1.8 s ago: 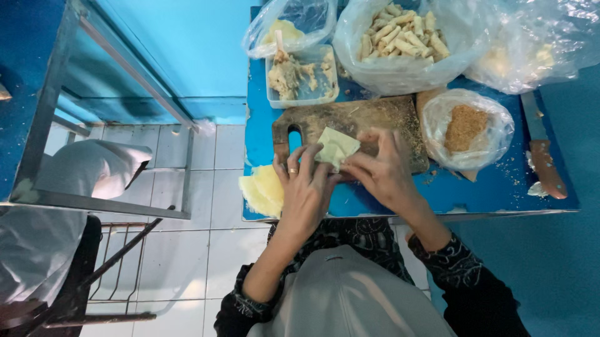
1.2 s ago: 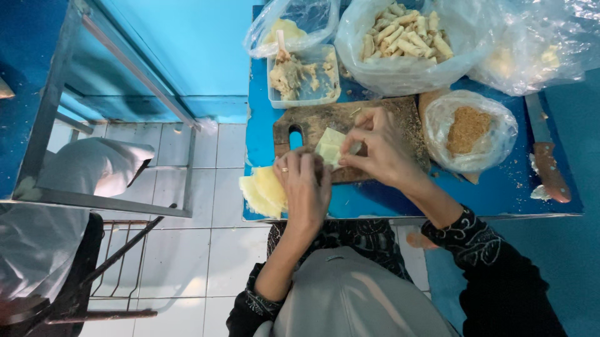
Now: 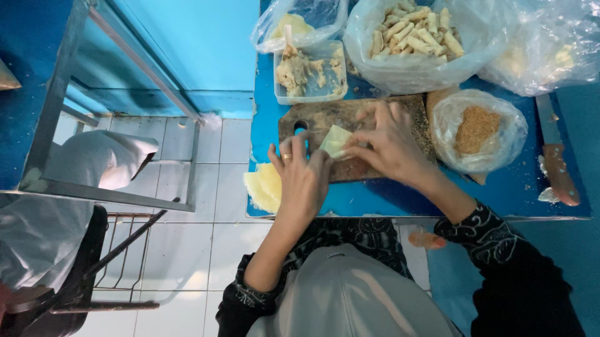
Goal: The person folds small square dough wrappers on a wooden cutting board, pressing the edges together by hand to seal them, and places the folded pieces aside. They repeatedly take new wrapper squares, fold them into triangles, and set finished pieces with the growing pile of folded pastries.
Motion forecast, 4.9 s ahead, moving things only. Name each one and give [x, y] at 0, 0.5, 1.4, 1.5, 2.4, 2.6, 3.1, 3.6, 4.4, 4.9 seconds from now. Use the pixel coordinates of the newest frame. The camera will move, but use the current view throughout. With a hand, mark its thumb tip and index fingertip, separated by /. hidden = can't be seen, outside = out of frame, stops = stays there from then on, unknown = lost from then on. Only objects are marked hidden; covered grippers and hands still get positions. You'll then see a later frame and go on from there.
pale dough wrapper: [335, 145] [335, 145] [325, 142] [327, 128] hidden hidden hidden hidden hidden hidden
pale dough wrapper: hidden hidden [334, 151] [334, 151] [375, 130] [377, 144] [346, 161] [339, 156] [348, 161] [346, 158]
left hand: [330, 162]/[324, 158] [328, 166]/[323, 156] [320, 151]/[310, 146] [322, 154]/[310, 144] [368, 128]/[370, 105] [350, 146]/[357, 124] [325, 167]/[324, 155] [327, 165]/[329, 153] [338, 167]/[340, 146] [341, 167]/[337, 160]
right hand: [349, 154]/[351, 147] [345, 158]/[346, 150] [331, 142]/[334, 130] [331, 137]/[335, 124] [445, 136]/[449, 121] [441, 148]/[447, 132] [412, 138]/[437, 119] [349, 165]/[350, 149] [368, 167]/[372, 158] [359, 168]/[365, 159]

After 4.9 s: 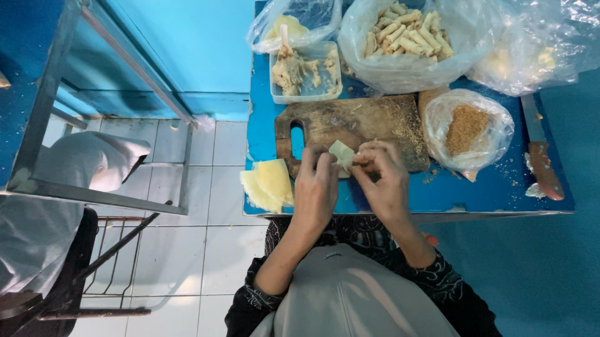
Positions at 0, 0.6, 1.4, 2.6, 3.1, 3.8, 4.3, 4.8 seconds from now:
pale dough wrapper: [341, 157] [339, 158] [337, 153] [339, 139] [335, 133] hidden hidden hidden
small stack of dough wrappers: [273, 180] [273, 180] [273, 180] [273, 180] [273, 180] [310, 165] [404, 125] [314, 161]
left hand: [336, 167]/[332, 159] [329, 179]/[328, 170] [326, 165]/[323, 158] [330, 126]/[316, 114] [284, 139]/[273, 132] [304, 173]/[303, 162] [317, 164]/[308, 145] [306, 168]/[309, 158]
right hand: [353, 168]/[359, 158] [346, 184]/[353, 164] [349, 164]/[353, 154] [344, 126]/[354, 115] [345, 140]/[337, 131] [339, 166]/[339, 106] [392, 132]/[404, 92] [322, 189]/[327, 166]

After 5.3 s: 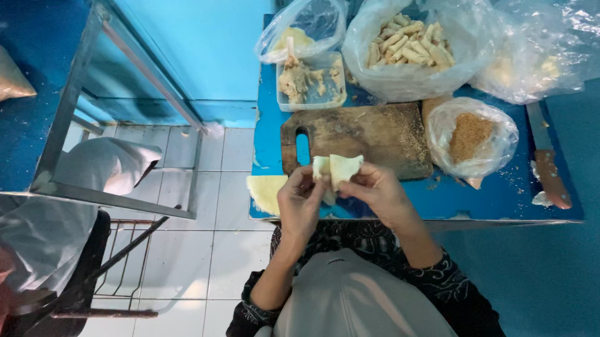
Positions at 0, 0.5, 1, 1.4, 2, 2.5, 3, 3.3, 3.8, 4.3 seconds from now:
small stack of dough wrappers: [322, 173] [291, 178] [321, 177] [320, 179] [277, 174] [276, 186] stops
pale dough wrapper: [345, 168] [335, 147] [328, 145] stops
pale dough wrapper: hidden hidden hidden hidden [347, 168] [336, 176] [340, 184] [365, 162] [341, 155] [335, 156]
pale dough wrapper: hidden hidden hidden hidden hidden hidden [333, 186] [314, 179] [275, 180] [283, 183]
left hand: [325, 178]/[324, 169] [280, 176]/[282, 170] [321, 187]/[322, 176] [321, 182]/[319, 176] [315, 189]/[300, 177] [336, 191]/[335, 186] [333, 197]/[333, 192] [302, 194]/[309, 188] [273, 190]/[276, 180] [277, 191]/[285, 189]
right hand: [345, 184]/[338, 170] [352, 163]/[348, 153] [335, 187]/[338, 173] [355, 181]/[347, 177] [356, 185]/[355, 175] [349, 196]/[349, 183] [350, 185]/[349, 180] [390, 159]/[382, 157] [356, 153]/[359, 147] [341, 178]/[343, 172]

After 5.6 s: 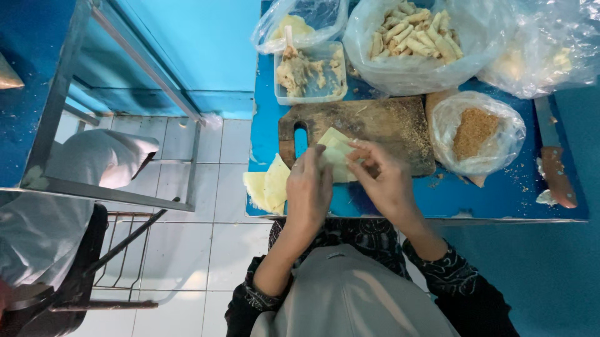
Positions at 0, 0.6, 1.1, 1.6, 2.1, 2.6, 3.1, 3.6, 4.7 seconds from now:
pale dough wrapper: [338, 164] [346, 166] [349, 164] [351, 165] [350, 166] [349, 164] [351, 164] [351, 164] [328, 165]
left hand: [328, 165]/[322, 148] [329, 178]/[334, 164] [335, 177]/[338, 162] [337, 178]/[339, 159] [333, 178]/[335, 165] [331, 178]/[334, 165] [335, 181]/[337, 170] [336, 178]/[337, 170] [302, 177]/[305, 168]
right hand: [351, 167]/[352, 144] [366, 123]/[346, 99] [341, 100]/[336, 97] [340, 92]/[340, 91] [368, 123]/[338, 123] [366, 129]/[335, 115] [349, 92]/[349, 86] [362, 113]/[343, 108] [530, 128]/[547, 104]

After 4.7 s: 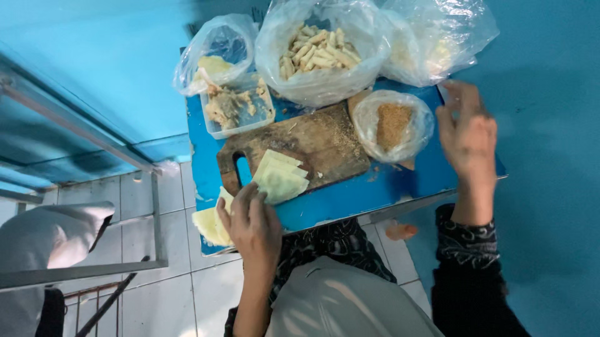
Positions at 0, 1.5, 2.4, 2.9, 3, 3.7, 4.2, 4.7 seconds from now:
pale dough wrapper: [280, 185] [283, 186] [283, 186] [283, 186] [278, 187] [293, 183] stops
left hand: [261, 203]/[262, 194] [264, 222]/[268, 211] [269, 212]/[260, 205] [274, 202]/[268, 199] [275, 203]/[269, 200] [285, 200]/[285, 187] [287, 197]/[283, 186] [290, 197]/[285, 188]
right hand: [445, 109]/[451, 87] [429, 162]/[437, 124] [390, 139]/[400, 113] [299, 181]/[305, 161] [291, 194]/[289, 182] [315, 185]/[322, 177] [315, 182]/[321, 171] [319, 182]/[327, 166]

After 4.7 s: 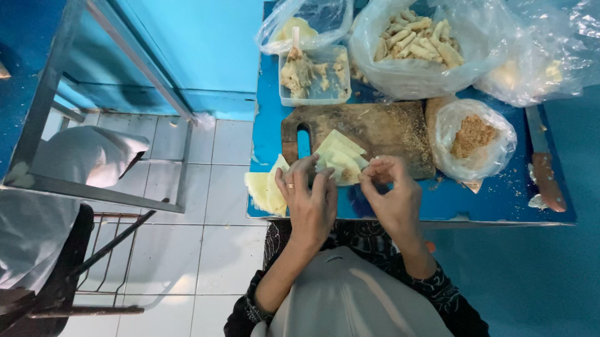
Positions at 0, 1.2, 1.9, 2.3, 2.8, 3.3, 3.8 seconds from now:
left hand: [330, 181]/[329, 171] [329, 168]/[321, 161] [323, 172]/[314, 168] [327, 175]/[322, 171] [326, 173]/[324, 170] [325, 164]/[320, 161] [323, 167]/[317, 163]
right hand: [363, 174]/[376, 161] [345, 167]/[353, 155] [348, 176]/[349, 166] [347, 181]/[348, 168] [343, 167]/[348, 160] stops

